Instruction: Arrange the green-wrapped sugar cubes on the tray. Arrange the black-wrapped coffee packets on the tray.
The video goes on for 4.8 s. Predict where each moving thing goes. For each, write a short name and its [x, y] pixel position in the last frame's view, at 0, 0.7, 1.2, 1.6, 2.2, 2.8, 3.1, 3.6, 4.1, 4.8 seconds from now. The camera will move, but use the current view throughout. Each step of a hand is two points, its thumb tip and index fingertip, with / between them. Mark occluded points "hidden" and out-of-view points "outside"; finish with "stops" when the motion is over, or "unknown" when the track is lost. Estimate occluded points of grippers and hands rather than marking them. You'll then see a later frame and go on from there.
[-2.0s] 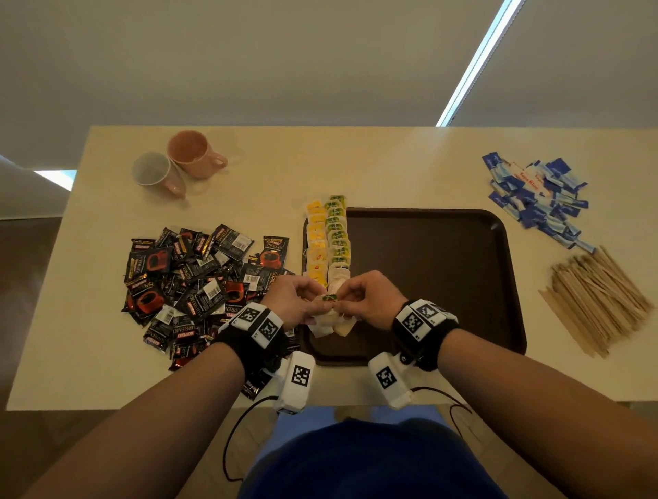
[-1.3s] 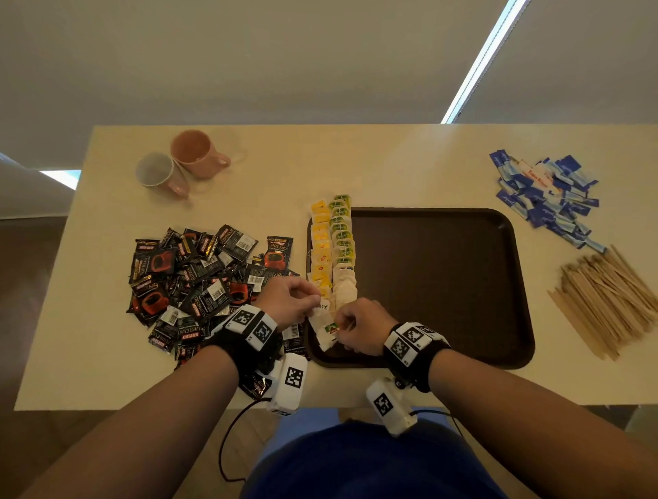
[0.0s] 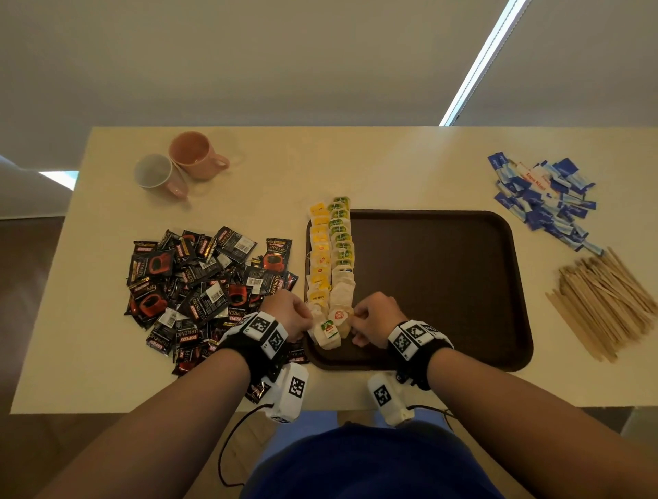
bunch of black coffee packets: hidden hidden hidden hidden hidden hidden [236, 276] [233, 267] [231, 259] [234, 260]
left hand: [311, 323]/[310, 322] [320, 317]/[318, 310] [306, 276]/[307, 273] [311, 251]/[306, 243] [298, 242]/[301, 239] [233, 342]/[203, 268] [243, 314]/[229, 256] [249, 301]/[225, 253] [233, 268]/[224, 255] [219, 270]/[206, 257]
right hand: [349, 318]/[351, 327] [350, 315]/[353, 322] [362, 269]/[353, 258] [359, 243]/[354, 235] [362, 224]/[357, 212] [250, 318]/[251, 267] [252, 319]/[248, 260] [234, 284]/[247, 246] [231, 265]/[256, 251] [260, 264]/[264, 257]

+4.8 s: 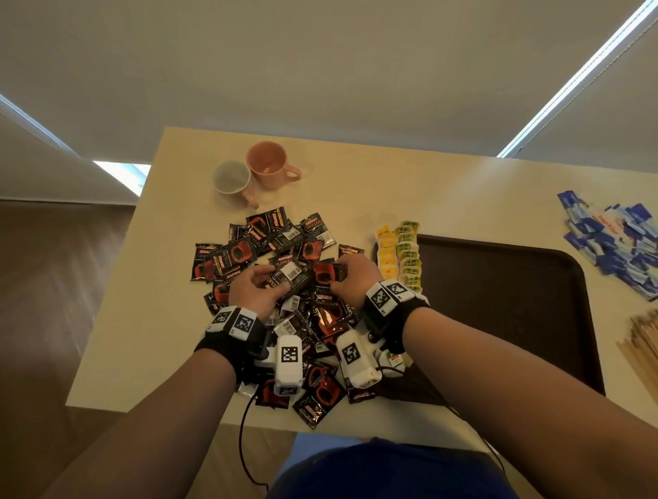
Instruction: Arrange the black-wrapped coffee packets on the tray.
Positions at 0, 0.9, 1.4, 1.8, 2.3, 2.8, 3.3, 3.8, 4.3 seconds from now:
bunch of black coffee packets: [303, 275] [312, 279] [326, 285] [329, 284] [334, 283] [322, 276] [350, 243] [429, 240] [426, 232]
left hand: [289, 283]/[275, 268] [297, 283]/[278, 266] [306, 323]/[286, 272] [308, 305]/[293, 275] [318, 289]/[302, 271] [301, 275]/[292, 269] [347, 241]/[348, 234] [428, 236]/[426, 244] [469, 241]/[435, 222]
right hand: [330, 282]/[332, 274] [335, 272]/[339, 261] [355, 281]/[359, 271] [359, 282]/[363, 274] [357, 291]/[360, 281] [353, 292]/[358, 280] [382, 258]/[382, 233] [471, 250]/[475, 212] [446, 245]/[448, 205]

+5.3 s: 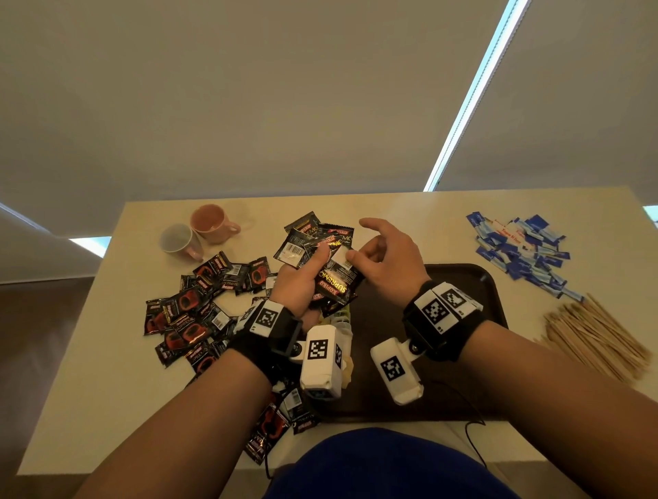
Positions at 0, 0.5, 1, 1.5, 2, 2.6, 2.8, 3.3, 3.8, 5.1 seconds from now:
bunch of black coffee packets: [319, 260] [308, 255] [303, 250] [302, 248] [298, 246] [301, 249] [302, 249] [295, 246] [291, 243] [301, 252]
black coffee packet: hidden hidden [348, 240] [336, 256] [348, 246] [338, 247] [339, 247] [344, 243] [345, 241] [352, 248]
left hand: [329, 246]/[327, 252] [319, 241]/[318, 250] [317, 246]/[313, 245] [325, 249]/[317, 242] [320, 245]/[315, 239] [326, 246]/[323, 243] [326, 248]/[325, 248] [329, 251]/[324, 259] [326, 252]/[317, 240] [329, 260]/[313, 250]
right hand: [347, 250]/[357, 221] [344, 284]/[326, 246] [355, 243]/[353, 233] [341, 258]/[344, 251] [360, 248]/[355, 239] [340, 245]/[344, 245] [341, 245]/[346, 245] [348, 245]/[350, 242] [348, 241]/[348, 228] [356, 254]/[350, 249]

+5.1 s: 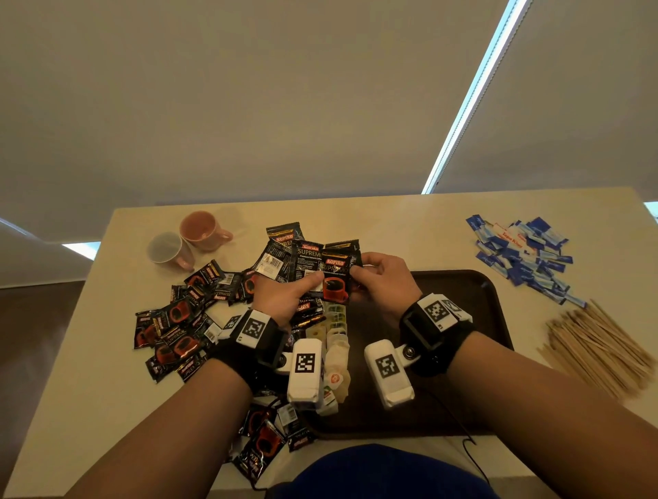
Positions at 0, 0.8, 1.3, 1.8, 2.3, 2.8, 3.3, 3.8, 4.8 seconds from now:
bunch of black coffee packets: [294, 264] [291, 260] [288, 265] [291, 264] [295, 259] [286, 262] [281, 262] [280, 261] [310, 265]
black coffee packet: [347, 261] [358, 281] [354, 281] [355, 279] [355, 274] stops
black coffee packet: [334, 276] [325, 269] [322, 274] [324, 273] [346, 264] [361, 293] [358, 289] [356, 289] hidden
black coffee packet: [307, 261] [299, 257] [296, 263] [297, 262] [311, 258] [302, 262] [298, 262] [298, 262] [339, 263]
black coffee packet: [285, 238] [276, 237] [272, 243] [275, 242] [286, 239] [277, 241] [272, 241] [272, 241] [308, 244]
left hand: [323, 273]/[307, 262] [316, 262]/[297, 259] [310, 273]/[296, 265] [317, 266]/[297, 264] [327, 266]/[312, 262] [319, 270]/[303, 266] [313, 272]/[297, 266] [312, 272]/[298, 266] [339, 266]/[330, 264]
right hand: [351, 267]/[345, 262] [367, 283]/[370, 281] [361, 283]/[365, 286] [367, 276]/[372, 280] [352, 264]/[351, 264] [366, 291]/[373, 282] [364, 288]/[370, 282] [363, 288]/[368, 284] [335, 262]/[349, 254]

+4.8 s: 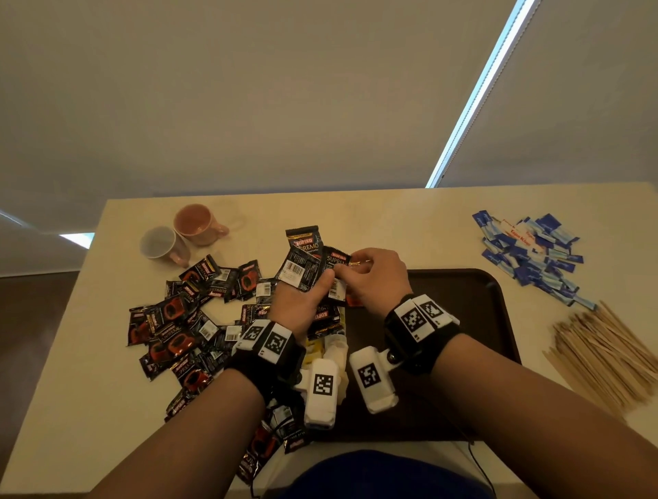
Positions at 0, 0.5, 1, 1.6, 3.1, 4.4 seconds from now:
bunch of black coffee packets: [306, 265] [309, 263] [300, 269] [299, 273] [319, 293] [306, 288]
black coffee packet: [337, 262] [332, 258] [363, 266] [356, 295] stops
black coffee packet: [304, 243] [311, 239] [299, 245] [298, 251] [367, 253] [357, 306]
left hand: [337, 268]/[328, 263] [321, 257]/[326, 258] [315, 266]/[319, 272] [312, 274]/[315, 279] [334, 289]/[335, 292] [316, 282]/[319, 286]
right hand: [333, 262]/[349, 253] [326, 258]/[340, 254] [373, 257]/[369, 253] [362, 287]/[366, 283] [374, 250]/[375, 254] [364, 298]/[368, 301]

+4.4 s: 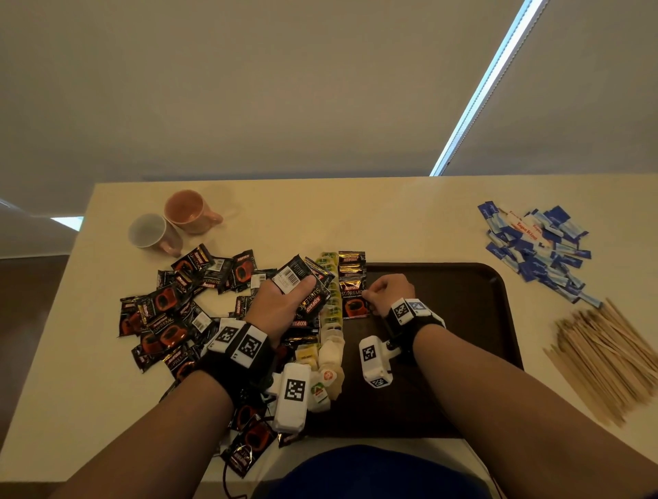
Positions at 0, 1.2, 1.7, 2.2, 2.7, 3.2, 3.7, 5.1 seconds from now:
bunch of black coffee packets: [301, 283] [317, 298] [307, 298] [311, 305] [290, 300] [296, 303] [291, 297] [289, 295]
black coffee packet: hidden hidden [347, 265] [343, 282] [363, 265] [364, 269] [369, 272] [355, 308]
black coffee packet: hidden hidden [305, 285] [321, 286] [334, 279] [330, 286] [322, 276] [316, 271]
left hand: [312, 278]/[315, 282] [319, 288]/[330, 287] [307, 300]/[312, 280] [308, 284]/[314, 281] [291, 285]/[307, 272] [316, 287]/[316, 290] [305, 284]/[306, 285] [300, 278]/[301, 279]
right hand: [362, 292]/[366, 295] [321, 301]/[328, 284] [366, 271]/[353, 271] [332, 326]/[322, 292] [363, 271]/[358, 279] [360, 278]/[357, 272] [374, 275]/[373, 266] [369, 295]/[370, 298]

